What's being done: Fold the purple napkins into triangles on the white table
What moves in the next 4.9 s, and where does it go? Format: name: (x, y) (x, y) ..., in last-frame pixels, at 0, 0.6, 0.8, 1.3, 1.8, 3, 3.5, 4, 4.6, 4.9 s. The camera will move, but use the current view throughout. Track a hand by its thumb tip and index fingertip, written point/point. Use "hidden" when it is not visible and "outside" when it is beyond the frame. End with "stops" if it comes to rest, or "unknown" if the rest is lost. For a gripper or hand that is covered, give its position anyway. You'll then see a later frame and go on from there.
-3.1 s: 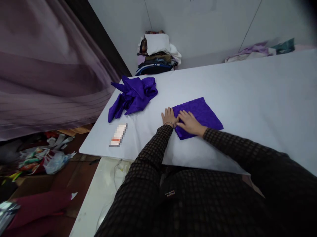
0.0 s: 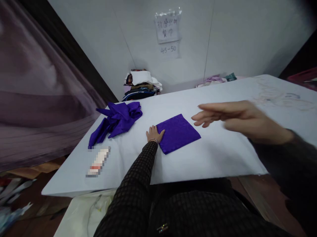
left hand: (164, 130)/(156, 126) (194, 138)/(193, 136) (196, 137)/(195, 135) (193, 132)/(193, 134) (190, 130)/(191, 132) (191, 132)/(192, 134) (195, 135)/(194, 133) (193, 135)/(195, 136) (196, 137)/(197, 135) (192, 133)/(193, 134)
right hand: (211, 118)/(203, 111) (202, 135)/(200, 135) (202, 136)/(200, 136) (202, 136)/(200, 138) (197, 136)/(197, 136) (198, 136)/(198, 138) (198, 135)/(197, 136) stops

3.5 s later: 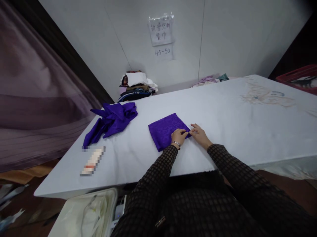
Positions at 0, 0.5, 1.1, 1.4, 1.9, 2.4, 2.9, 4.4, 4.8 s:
left hand: (187, 132)/(187, 131) (185, 132)/(187, 133) (188, 135)/(189, 133) (185, 131)/(186, 132) (176, 127)/(177, 128) (178, 128)/(178, 129) (178, 128)/(179, 129) (186, 132)/(187, 132) (183, 130)/(184, 129)

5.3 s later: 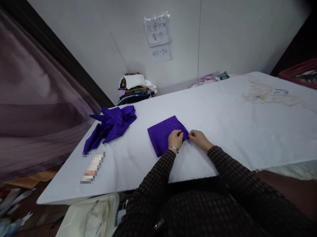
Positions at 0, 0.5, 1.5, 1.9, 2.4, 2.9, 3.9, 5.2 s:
folded purple napkin: (166, 133) (167, 134) (172, 135) (173, 135) (172, 139) (174, 139) stops
left hand: (182, 133)/(183, 132) (185, 136)/(187, 135) (161, 153)/(161, 151) (159, 153)/(158, 146) (160, 147)/(158, 141) (163, 143)/(157, 136) (183, 130)/(178, 123) (170, 144)/(165, 137)
right hand: (189, 136)/(190, 138) (186, 134)/(188, 131) (195, 137)/(191, 136) (195, 140)/(192, 139) (193, 148)/(189, 147) (194, 149)/(192, 147) stops

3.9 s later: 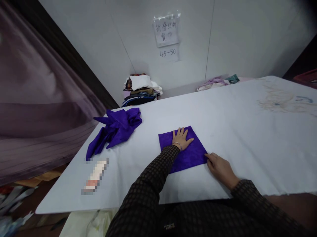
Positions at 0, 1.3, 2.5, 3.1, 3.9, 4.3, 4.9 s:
folded purple napkin: (184, 150) (185, 150) (176, 151) (174, 151) stops
left hand: (193, 138)/(187, 130) (180, 154)/(174, 145) (188, 175)/(184, 172) (173, 172)/(170, 175) (167, 169)/(166, 175) stops
right hand: (209, 160)/(204, 156) (210, 161)/(205, 159) (178, 146)/(176, 145) (165, 143)/(164, 142) stops

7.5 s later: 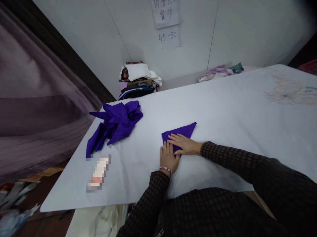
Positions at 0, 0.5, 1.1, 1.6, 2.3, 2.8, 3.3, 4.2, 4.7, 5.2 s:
left hand: (177, 152)/(171, 142) (177, 153)/(171, 143) (178, 152)/(172, 143) (175, 159)/(169, 148) (193, 155)/(179, 142) (180, 179)/(169, 163) (183, 149)/(174, 137) (181, 147)/(171, 137) (175, 138)/(172, 138) (168, 133)/(166, 133)
right hand: (174, 154)/(167, 141) (181, 132)/(177, 121) (177, 144)/(173, 131) (176, 150)/(172, 139) (177, 148)/(172, 140) unknown

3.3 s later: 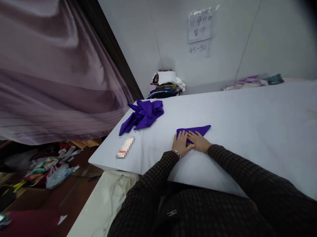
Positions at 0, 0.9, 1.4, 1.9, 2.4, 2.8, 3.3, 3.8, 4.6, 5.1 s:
left hand: (193, 145)/(187, 133) (192, 144)/(185, 134) (188, 135)/(186, 135) (182, 130)/(181, 130) (181, 134)/(179, 135) (182, 136)/(181, 132) (182, 135)/(180, 128) (182, 137)/(186, 138) (186, 149)/(187, 139) (186, 144)/(185, 146)
right hand: (187, 145)/(184, 136) (202, 126)/(202, 121) (209, 137)/(209, 132) (201, 133)/(202, 134) (195, 125)/(197, 127) (193, 141)/(192, 130) (206, 179)/(202, 160) (220, 161)/(210, 154) (209, 156)/(201, 154) (201, 130)/(202, 132)

